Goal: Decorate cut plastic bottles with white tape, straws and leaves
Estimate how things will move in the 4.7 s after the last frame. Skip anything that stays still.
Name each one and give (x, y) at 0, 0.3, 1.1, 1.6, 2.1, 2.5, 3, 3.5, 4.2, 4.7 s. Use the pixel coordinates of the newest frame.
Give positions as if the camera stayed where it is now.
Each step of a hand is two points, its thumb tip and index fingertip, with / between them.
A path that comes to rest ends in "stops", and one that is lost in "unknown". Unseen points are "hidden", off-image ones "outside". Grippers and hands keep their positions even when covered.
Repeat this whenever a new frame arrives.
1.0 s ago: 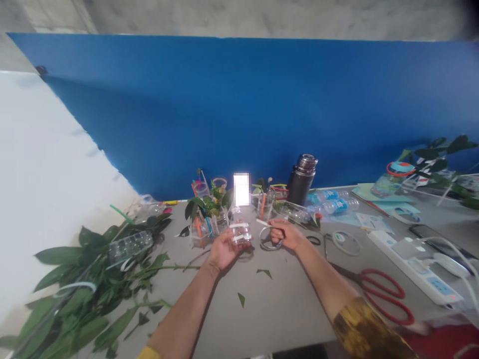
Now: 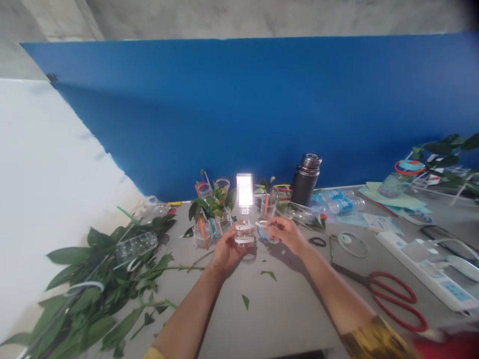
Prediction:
cut clear plastic bottle top with white tape: (245, 230) (245, 232) (244, 231) (251, 229) (251, 228) (250, 230) (252, 231) (253, 225) (252, 227) (243, 226)
thin roll of white tape: (267, 232) (275, 233) (266, 238) (269, 249) (269, 250) (271, 243) (268, 243) (271, 238) (273, 237) (274, 245)
left hand: (237, 231)/(245, 221) (238, 229)/(246, 226) (238, 228)/(243, 224) (248, 230)/(247, 225) (252, 236)/(247, 225) (251, 236)/(248, 225) (246, 235)/(252, 228) (255, 239)/(245, 224) (253, 238)/(248, 226) (246, 234)/(236, 224)
right hand: (265, 228)/(264, 230) (264, 231)/(265, 231) (262, 232)/(265, 234) (258, 236)/(263, 238) (257, 238)/(261, 239) (261, 234)/(263, 237) (258, 237)/(256, 233) (258, 232)/(259, 223) (265, 231)/(265, 235) (264, 235)/(265, 238)

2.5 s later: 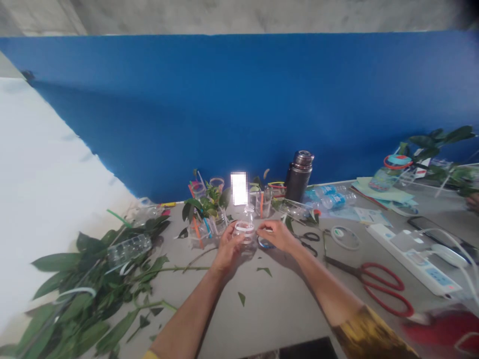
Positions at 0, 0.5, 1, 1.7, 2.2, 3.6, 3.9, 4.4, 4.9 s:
left hand: (246, 235)/(243, 224) (241, 233)/(247, 226) (250, 237)/(240, 223) (248, 237)/(243, 224) (242, 232)/(231, 223) (243, 228)/(242, 224) (251, 235)/(240, 223) (245, 232)/(242, 226) (251, 237)/(246, 225)
right hand: (256, 232)/(258, 235) (253, 235)/(251, 231) (253, 230)/(254, 221) (260, 229)/(260, 233) (259, 233)/(260, 236) (255, 232)/(254, 226) (253, 233)/(254, 227) (257, 230)/(256, 234) (256, 233)/(256, 234)

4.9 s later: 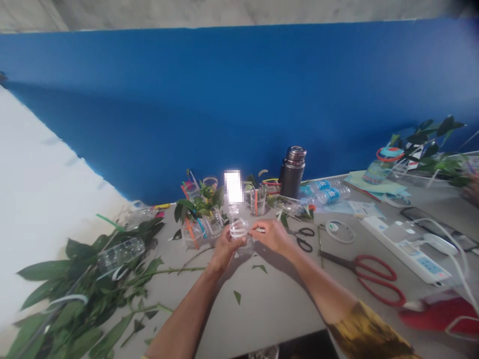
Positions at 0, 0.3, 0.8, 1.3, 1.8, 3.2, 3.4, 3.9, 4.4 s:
small black-handled scissors: (299, 235) (299, 235) (299, 235) (299, 235) (299, 235) (273, 235) (269, 236) (272, 232) (281, 239)
thin roll of white tape: (260, 232) (256, 232) (255, 234) (255, 238) (251, 254) (256, 257) (257, 257) (257, 255) (261, 252)
left hand: (245, 235)/(241, 224) (239, 233)/(236, 219) (242, 233)/(234, 220) (239, 235)/(231, 220) (240, 236)/(231, 220) (245, 241)/(235, 219) (243, 242)/(239, 220) (244, 239)/(234, 218) (230, 234)/(239, 227)
right hand: (251, 231)/(251, 232) (250, 230)/(247, 226) (248, 232)/(246, 229) (246, 238)/(246, 235) (304, 228)/(301, 231) (282, 239)/(287, 237) (279, 237)/(281, 237) (280, 236)/(285, 237) (277, 246)/(289, 250)

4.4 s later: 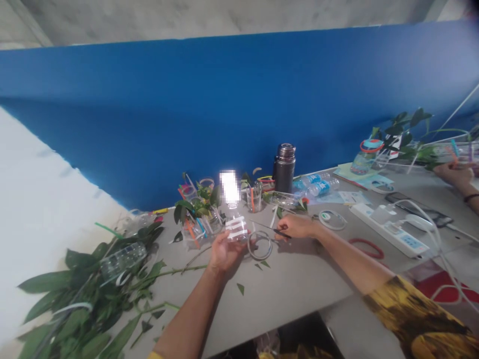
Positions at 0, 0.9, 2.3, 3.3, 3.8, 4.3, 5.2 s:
cut clear plastic bottle top with white tape: (236, 225) (236, 228) (234, 219) (237, 218) (238, 218) (241, 218) (243, 215)
small black-handled scissors: (278, 230) hidden (290, 229) stops
thin roll of white tape: (260, 245) (253, 255) (262, 241) stops
left hand: (229, 230)/(237, 224) (227, 233)/(237, 227) (239, 228)/(233, 217) (235, 227)/(232, 216) (233, 224)/(235, 216) (234, 224)/(233, 216) (244, 231)/(235, 217)

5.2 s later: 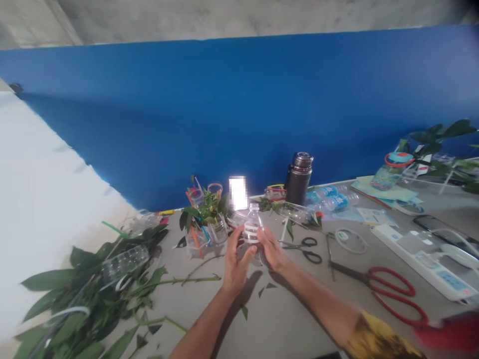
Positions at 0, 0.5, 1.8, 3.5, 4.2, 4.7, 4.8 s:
cut clear plastic bottle top with white tape: (252, 226) (247, 230) (247, 230) (251, 237) (255, 237) (248, 230) (249, 230)
left hand: (252, 245)/(243, 228) (243, 237)/(245, 228) (248, 245)/(247, 228) (245, 246)/(252, 230) (250, 245)/(253, 231) (248, 241)/(244, 227) (246, 240)/(243, 227)

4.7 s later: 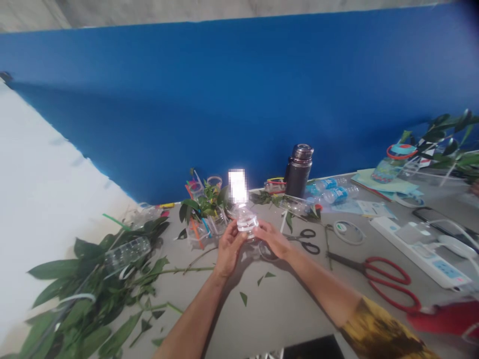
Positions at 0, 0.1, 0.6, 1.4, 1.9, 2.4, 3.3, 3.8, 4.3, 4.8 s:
left hand: (247, 233)/(244, 219) (246, 231)/(243, 219) (241, 230)/(239, 225) (241, 231)/(242, 231) (240, 231)/(242, 229) (237, 230)/(241, 233) (238, 230)/(243, 230) (237, 228)/(240, 227) (239, 232)/(243, 234) (236, 234)/(238, 235)

